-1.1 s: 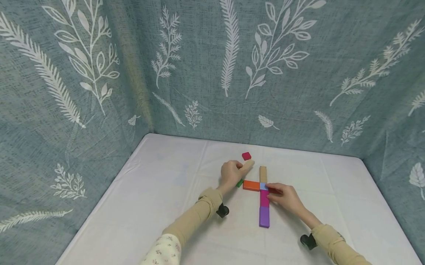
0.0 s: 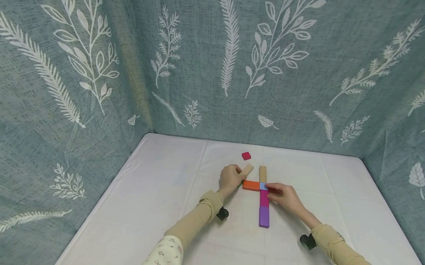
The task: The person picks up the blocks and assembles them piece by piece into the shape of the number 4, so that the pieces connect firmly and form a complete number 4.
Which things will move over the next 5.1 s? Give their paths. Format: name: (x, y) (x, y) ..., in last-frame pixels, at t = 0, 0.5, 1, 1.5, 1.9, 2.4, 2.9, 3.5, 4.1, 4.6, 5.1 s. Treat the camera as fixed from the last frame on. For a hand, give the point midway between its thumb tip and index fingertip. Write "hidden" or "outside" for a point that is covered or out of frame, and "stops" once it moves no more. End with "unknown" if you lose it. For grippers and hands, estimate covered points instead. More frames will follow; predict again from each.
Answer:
left hand: (235, 173) (235, 173) (235, 173) (233, 165) (231, 151) (234, 154) (236, 156) (235, 156) (238, 149) (241, 147) (241, 154)

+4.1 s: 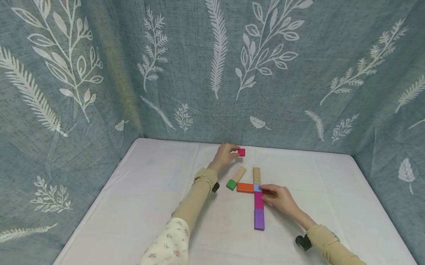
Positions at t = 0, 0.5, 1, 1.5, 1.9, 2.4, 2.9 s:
small red square block: (241, 152) (245, 152) (245, 157) (245, 164) stops
left hand: (231, 151) (234, 149) (234, 156) (234, 161) stops

